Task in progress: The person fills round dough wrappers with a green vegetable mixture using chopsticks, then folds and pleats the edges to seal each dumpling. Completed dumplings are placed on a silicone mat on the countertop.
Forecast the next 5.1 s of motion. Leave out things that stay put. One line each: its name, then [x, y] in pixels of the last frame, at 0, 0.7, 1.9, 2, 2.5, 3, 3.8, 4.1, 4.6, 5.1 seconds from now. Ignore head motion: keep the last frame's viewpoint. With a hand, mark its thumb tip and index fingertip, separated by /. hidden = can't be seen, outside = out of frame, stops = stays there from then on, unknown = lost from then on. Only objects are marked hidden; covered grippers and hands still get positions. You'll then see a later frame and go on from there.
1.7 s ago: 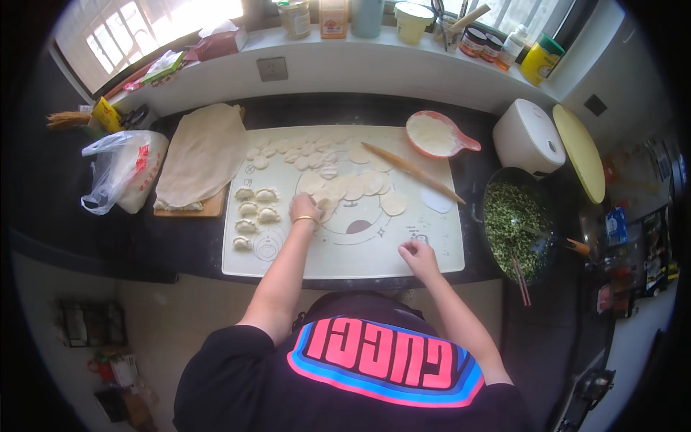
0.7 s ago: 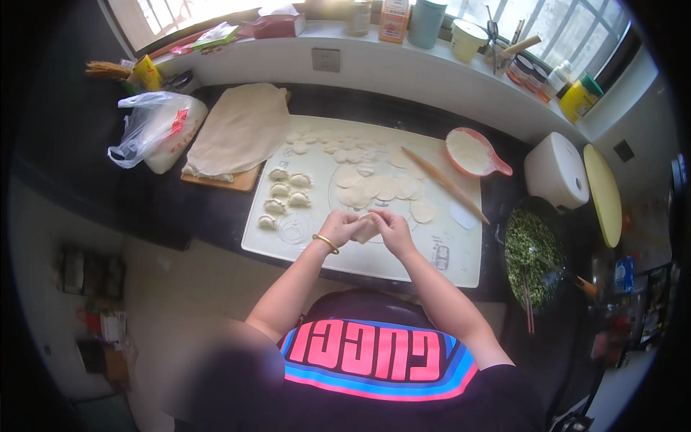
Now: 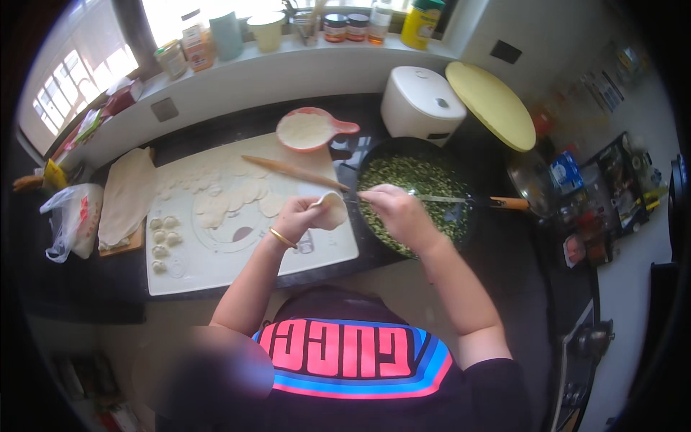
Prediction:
round dough wrapper, folded into a dumpling: [330, 211] [365, 218] [346, 225] [347, 224] [352, 207] [384, 187] [390, 189] [390, 196] [390, 199] [393, 205]
pair of dark red chopsticks: [433, 237] [449, 220] [431, 228] [428, 225] [415, 213] [447, 200] [457, 201] stops
left hand: [326, 206]/[332, 204] [354, 203]/[370, 197] [327, 204]/[355, 212] [328, 203]/[357, 210] [323, 189]/[360, 192] [362, 163]/[392, 170] [365, 163]/[398, 174] [366, 166]/[398, 181] [369, 168]/[400, 185] [374, 171]/[406, 191]
right hand: [377, 208]/[364, 200] [441, 219]/[440, 217] [436, 219]/[432, 221] [433, 216]/[429, 218] [430, 207]/[424, 210] [463, 199]/[456, 199] [481, 195]/[470, 197] stops

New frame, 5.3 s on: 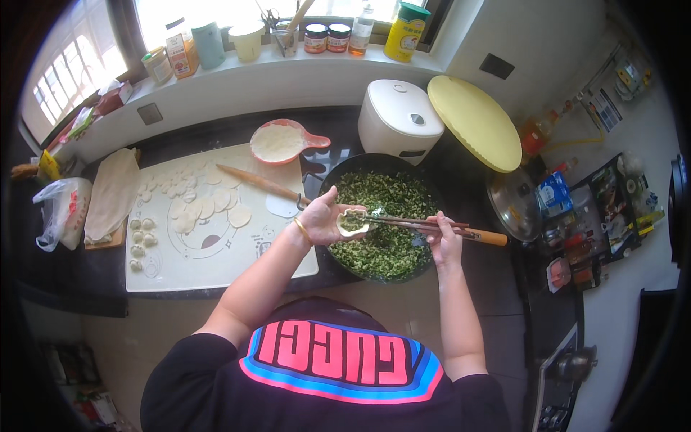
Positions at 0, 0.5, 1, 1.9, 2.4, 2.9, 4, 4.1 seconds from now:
round dough wrapper, folded into a dumpling: [352, 224] [351, 222] [345, 226] [348, 225] [352, 218] [358, 219] [364, 217] [365, 217]
pair of dark red chopsticks: [412, 222] [411, 222] [408, 228] [377, 279] stops
left hand: [334, 187]/[366, 209] [332, 185]/[364, 208] [332, 194]/[358, 215] [349, 214]/[365, 210] [355, 229]/[366, 207] [361, 225]/[368, 210] [360, 215]/[367, 208] [361, 215]/[367, 208]
right hand: [444, 213]/[435, 217] [441, 210]/[433, 215] [432, 217]/[423, 221] [361, 237]/[363, 229] [362, 219]/[366, 213] [364, 219]/[366, 216] [380, 221]/[385, 212] [378, 222]/[382, 214]

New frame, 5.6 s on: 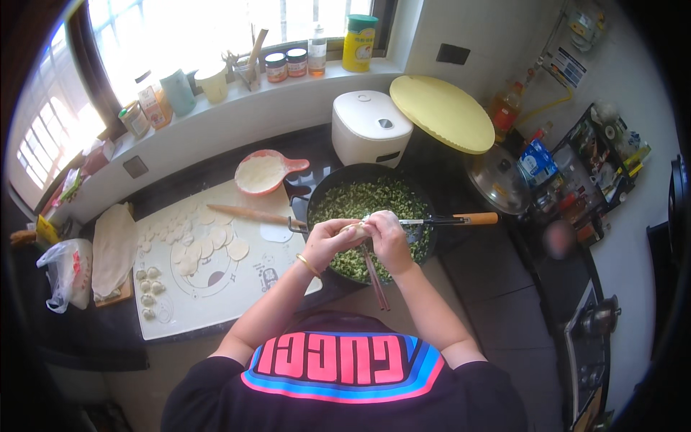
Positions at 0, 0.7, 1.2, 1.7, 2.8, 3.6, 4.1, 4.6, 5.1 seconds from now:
left hand: [355, 231]/[360, 222] [364, 240]/[361, 212] [367, 238]/[361, 204] [364, 235]/[365, 213] [359, 234]/[357, 208] [362, 236]/[352, 200] [361, 235]/[349, 199] [360, 241]/[351, 207] [361, 246]/[361, 215]

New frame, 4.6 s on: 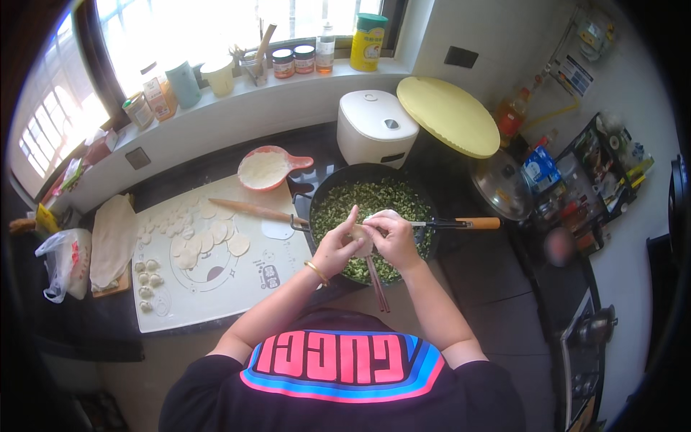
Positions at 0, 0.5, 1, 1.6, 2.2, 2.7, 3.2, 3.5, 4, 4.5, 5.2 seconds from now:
round dough wrapper, folded into a dumpling: [361, 239] [364, 241] [367, 242] [367, 243] [366, 242] [366, 242] [366, 243] [365, 244] [367, 245] [381, 247] [307, 268]
left hand: [362, 242]/[354, 207] [363, 247]/[364, 216] [365, 246]/[368, 220] [369, 249]/[373, 226] [366, 247]/[368, 224] [367, 248]/[368, 223] [367, 250]/[370, 224] [366, 250]/[369, 226] [365, 251]/[368, 227] [383, 250]/[384, 231] [300, 255]/[310, 244]
right hand: [367, 226]/[369, 224] [367, 233]/[369, 231] [370, 234]/[370, 230] [370, 234]/[372, 233] [371, 237]/[373, 235] [373, 236]/[374, 236] [374, 238]/[375, 237] [372, 237]/[372, 236] [375, 238]/[376, 238] [388, 236]/[389, 236] [312, 250]/[315, 249]

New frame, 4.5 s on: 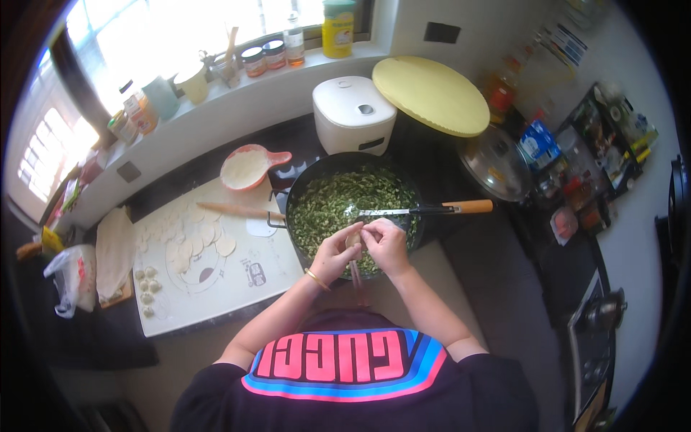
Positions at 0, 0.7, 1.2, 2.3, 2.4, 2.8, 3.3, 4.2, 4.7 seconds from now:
round dough wrapper, folded into a dumpling: [357, 241] [280, 267] [175, 295] [150, 262] [158, 259] stops
pleated dumpling: [154, 285] [154, 285] [154, 285] [154, 285] [154, 285] [154, 285] [154, 285] [176, 294] [169, 306]
pink flour bowl with handle: [245, 167] [245, 167] [245, 167] [245, 167] [245, 167] [245, 167] [245, 167] [265, 157] [245, 167]
left hand: [359, 244]/[361, 223] [273, 253]/[285, 242] [183, 301]/[183, 298] [156, 266]/[156, 258] [162, 268]/[165, 261] [155, 254]/[155, 245] [158, 306]/[152, 300] [183, 302]/[173, 288] [175, 309]/[170, 302]
right hand: [364, 229]/[366, 229] [286, 248]/[289, 247] [240, 284]/[234, 266] [186, 295]/[179, 289] [186, 296]/[179, 288] [174, 276]/[169, 271] [164, 283]/[158, 274] [272, 172]/[276, 162] [213, 244]/[210, 242]

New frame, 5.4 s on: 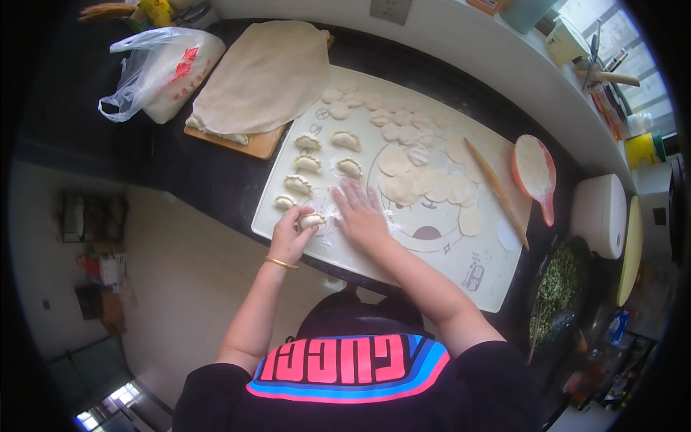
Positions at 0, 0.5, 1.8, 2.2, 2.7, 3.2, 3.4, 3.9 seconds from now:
pair of dark red chopsticks: hidden [536, 345] [536, 345] [536, 345] [536, 345] [536, 345] [536, 345] [568, 338]
round dough wrapper: [394, 161] [394, 161] [381, 160] [425, 186] [470, 232] [491, 249] [507, 272] [527, 294]
pleated dumpling: [312, 220] [355, 200] [341, 196] stops
left hand: [316, 229]/[312, 213] [347, 204]/[358, 193] [394, 160]/[391, 142] [423, 181]/[421, 175] [470, 221]/[468, 221] [491, 230]/[494, 232] [503, 247]/[512, 253] [525, 270]/[534, 273]
right hand: [338, 218]/[338, 188] [368, 254]/[367, 224] [408, 248]/[425, 219] [444, 223]/[454, 210] [480, 224]/[479, 220] [521, 249]/[530, 230] [551, 297]/[551, 287] [558, 326]/[557, 322]

